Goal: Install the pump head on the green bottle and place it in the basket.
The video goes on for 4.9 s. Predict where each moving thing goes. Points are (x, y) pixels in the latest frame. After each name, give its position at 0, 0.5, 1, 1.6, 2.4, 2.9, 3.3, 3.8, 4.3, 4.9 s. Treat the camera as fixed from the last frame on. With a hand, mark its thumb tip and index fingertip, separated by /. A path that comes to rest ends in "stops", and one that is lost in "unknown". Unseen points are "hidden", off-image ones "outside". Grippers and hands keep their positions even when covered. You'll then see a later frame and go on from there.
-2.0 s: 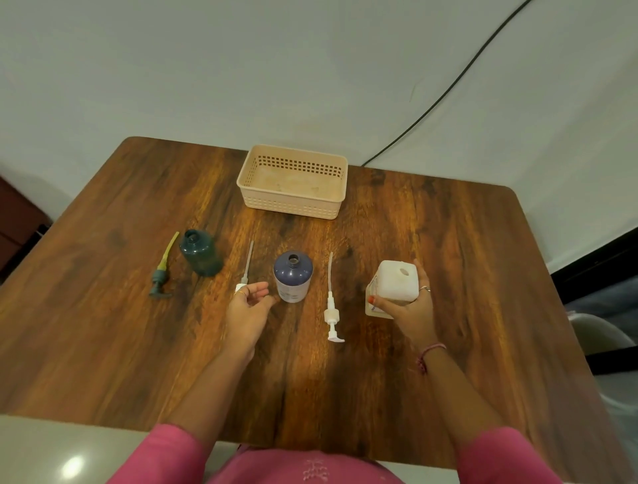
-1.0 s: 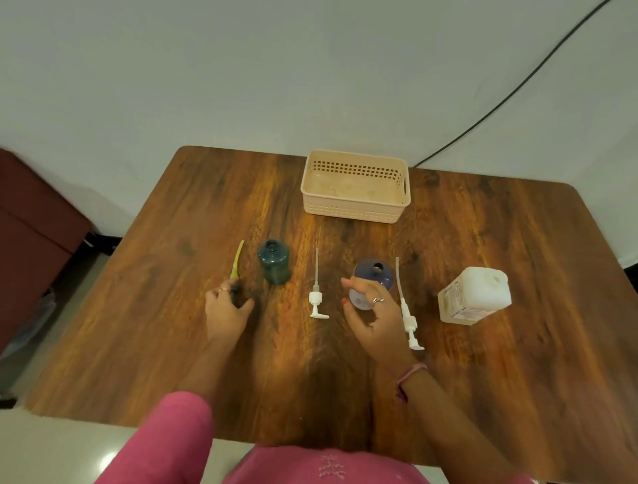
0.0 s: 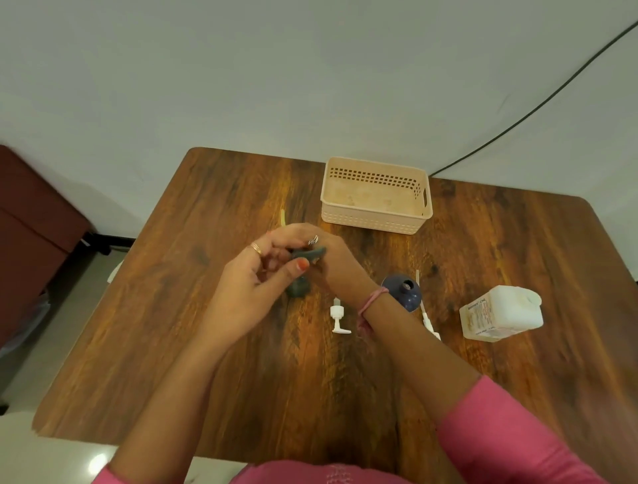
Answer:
green pump head with yellow tube: (301, 255) (354, 209) (407, 163) outside outside outside outside outside outside outside
green translucent bottle: (298, 285) (296, 274) (311, 247) (403, 158) (479, 91) (494, 82) (495, 80) (484, 83) (473, 78) (453, 77)
left hand: (306, 263)/(308, 244) (310, 300)/(286, 261) (334, 268)/(310, 235) (423, 195)/(393, 153) (501, 136)/(455, 81) (522, 120)/(465, 67) (526, 118)/(471, 65) (516, 121)/(463, 67) (501, 114)/(447, 58) (482, 112)/(428, 60)
right hand: (286, 256)/(280, 235) (344, 212)/(341, 198) (401, 160)/(399, 149) outside outside outside outside outside outside outside

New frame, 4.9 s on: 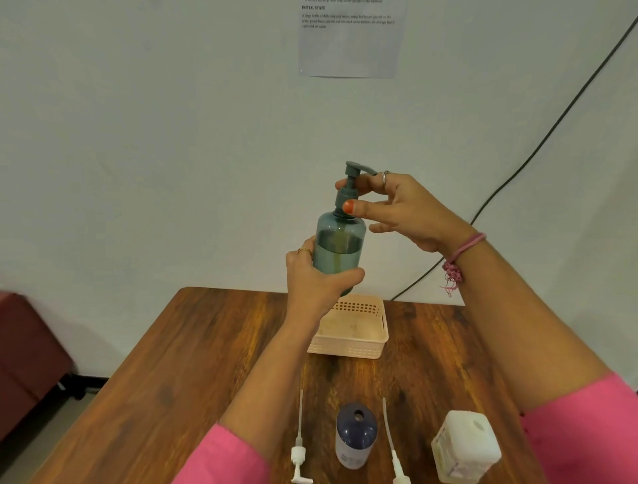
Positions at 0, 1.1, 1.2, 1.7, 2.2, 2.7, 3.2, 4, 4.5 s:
green pump head with yellow tube: (347, 196) (340, 206) (339, 208) (340, 209) (340, 205) (341, 215) (341, 212) (347, 210) (346, 212)
green translucent bottle: (338, 248) (332, 260) (332, 262) (335, 262) (330, 258) (334, 266) (333, 263) stops
left hand: (362, 269)/(326, 237) (359, 281)/(324, 249) (360, 284)/(325, 252) (360, 283)/(326, 252) (358, 278)/(321, 251) (362, 285)/(323, 257) (358, 282)/(322, 254) stops
right hand: (345, 203)/(338, 183) (321, 219)/(333, 204) (319, 219)/(337, 208) (337, 219)/(328, 202) (328, 211)/(333, 197) (318, 219)/(341, 207) (330, 221)/(332, 202) (340, 218)/(339, 202) (340, 224)/(335, 204)

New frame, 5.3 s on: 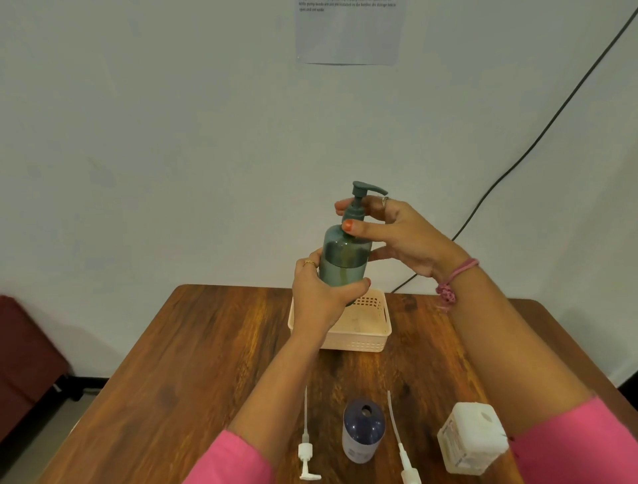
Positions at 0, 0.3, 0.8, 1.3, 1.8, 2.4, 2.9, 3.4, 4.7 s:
green pump head with yellow tube: (354, 212) (351, 214) (348, 214) (349, 218) (345, 222) (346, 224) (333, 235) (322, 258) (316, 289)
green translucent bottle: (344, 260) (342, 263) (339, 262) (341, 265) (337, 268) (337, 268) (326, 268) (319, 284) (316, 310)
left hand: (370, 278)/(328, 246) (367, 282)/(326, 252) (365, 281)/(324, 253) (369, 283)/(328, 256) (365, 286)/(324, 259) (361, 285)/(327, 260) (347, 286)/(320, 259) (292, 310)/(279, 293) (280, 351)/(280, 338)
right hand: (344, 223)/(337, 204) (338, 227)/(331, 213) (335, 226)/(329, 208) (329, 228)/(335, 218) (324, 230)/(336, 225) (330, 230)/(337, 223) (312, 264)/(335, 233) (309, 276)/(327, 260) (316, 323)/(323, 308)

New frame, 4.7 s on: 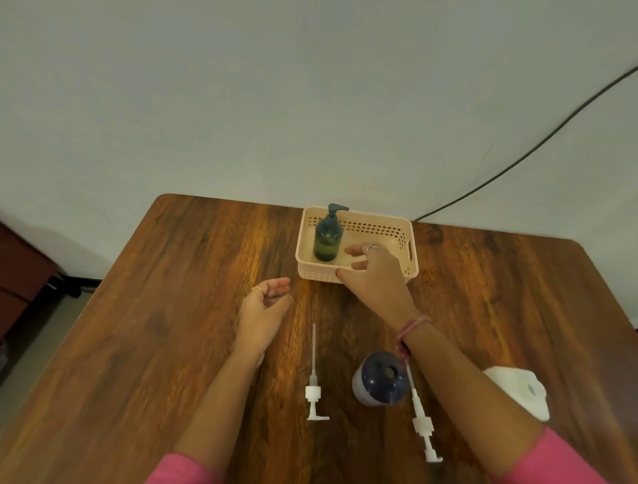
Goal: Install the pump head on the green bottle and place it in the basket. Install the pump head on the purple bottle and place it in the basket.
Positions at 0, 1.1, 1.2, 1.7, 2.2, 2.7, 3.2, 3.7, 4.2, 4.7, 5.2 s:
white pump head with short straight tube: (313, 390) (327, 416) (357, 406) (485, 325) (579, 223) outside (571, 196) (562, 203) (567, 213) (575, 215) (560, 217)
purple bottle: (379, 379) (379, 379) (379, 379) (384, 383) (415, 350) (443, 311) (492, 292) (509, 287) (523, 289) (536, 295) (534, 298)
left hand: (288, 295)/(288, 279) (287, 383)/(285, 361) (280, 378)/(274, 353) (404, 411)/(371, 352) (445, 372)/(401, 313) (483, 331)/(425, 264) (531, 306)/(479, 239) (555, 295)/(495, 222) (564, 300)/(510, 228) (591, 309)/(526, 233) (594, 317)/(517, 236)
right hand: (337, 268)/(345, 248) (334, 419)/(314, 415) (353, 413)/(340, 407) (494, 339)/(495, 314) (611, 240)/(592, 203) outside (612, 211)/(598, 169) (597, 217)/(579, 178) (590, 243)/(563, 190) (603, 259)/(564, 197) (563, 256)/(531, 219)

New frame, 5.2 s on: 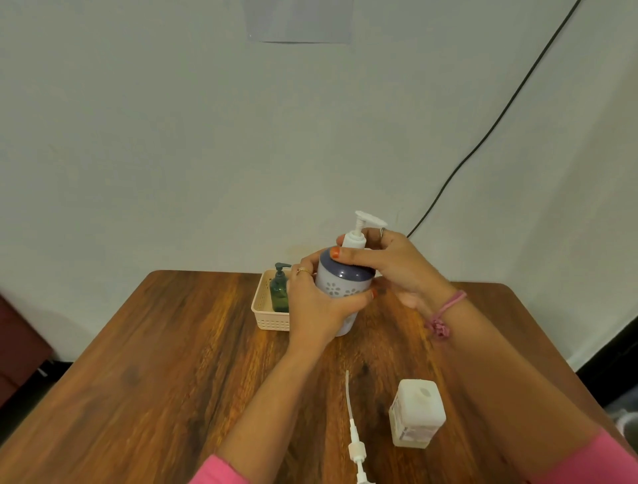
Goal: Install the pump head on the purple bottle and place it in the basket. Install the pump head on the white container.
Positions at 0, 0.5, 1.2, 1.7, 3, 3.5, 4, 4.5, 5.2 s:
white pump head with short straight tube: (354, 239) (352, 245) (340, 253) (338, 254) (332, 247) (330, 271) (326, 281) stops
purple bottle: (344, 286) (342, 290) (333, 293) (330, 293) (325, 271) (326, 285) (324, 293) stops
left hand: (377, 293)/(332, 252) (372, 297)/(330, 261) (357, 301)/(326, 266) (353, 311)/(320, 261) (328, 289)/(308, 269) (327, 295)/(316, 287) (328, 307)/(314, 299) (320, 307)/(313, 287) (342, 422)/(346, 404)
right hand: (333, 254)/(335, 241) (328, 256)/(336, 247) (323, 258)/(325, 249) (321, 260)/(318, 247) (319, 287)/(335, 255) (324, 296)/(335, 276) (327, 296)/(333, 286) (336, 304)/(340, 290) (377, 473)/(347, 451)

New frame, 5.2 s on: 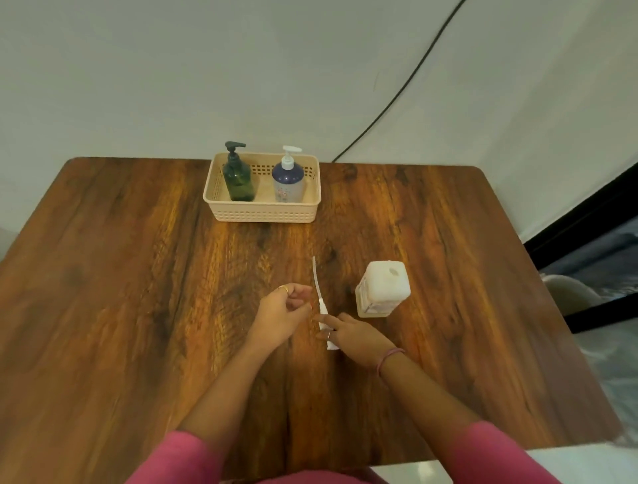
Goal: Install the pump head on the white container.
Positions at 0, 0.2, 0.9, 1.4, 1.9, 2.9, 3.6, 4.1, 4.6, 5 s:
white pump head with long curved tube: (325, 319) (331, 317) (459, 200) (472, 128) (392, 134) (368, 135) (366, 135) (370, 131) (364, 133) (363, 135)
white rectangular container: (382, 288) (382, 288) (382, 290) (353, 264) (351, 231) (351, 221) (347, 219) (349, 219) (343, 219) (344, 221)
left hand: (309, 304)/(313, 288) (308, 296)/(309, 279) (395, 307)/(372, 265) (370, 274)/(339, 234) (377, 241)/(336, 189) (380, 223)/(332, 171) (368, 222)/(338, 170) (373, 220)/(339, 168) (367, 222)/(330, 168) (367, 226)/(330, 173)
right hand: (342, 341)/(315, 326) (344, 330)/(322, 318) (462, 199)/(464, 189) (483, 121)/(480, 105) (395, 123)/(384, 110) (355, 146)/(359, 115) (361, 153)/(344, 110) (359, 150)/(355, 118) (345, 142)/(374, 121) (344, 143)/(364, 118)

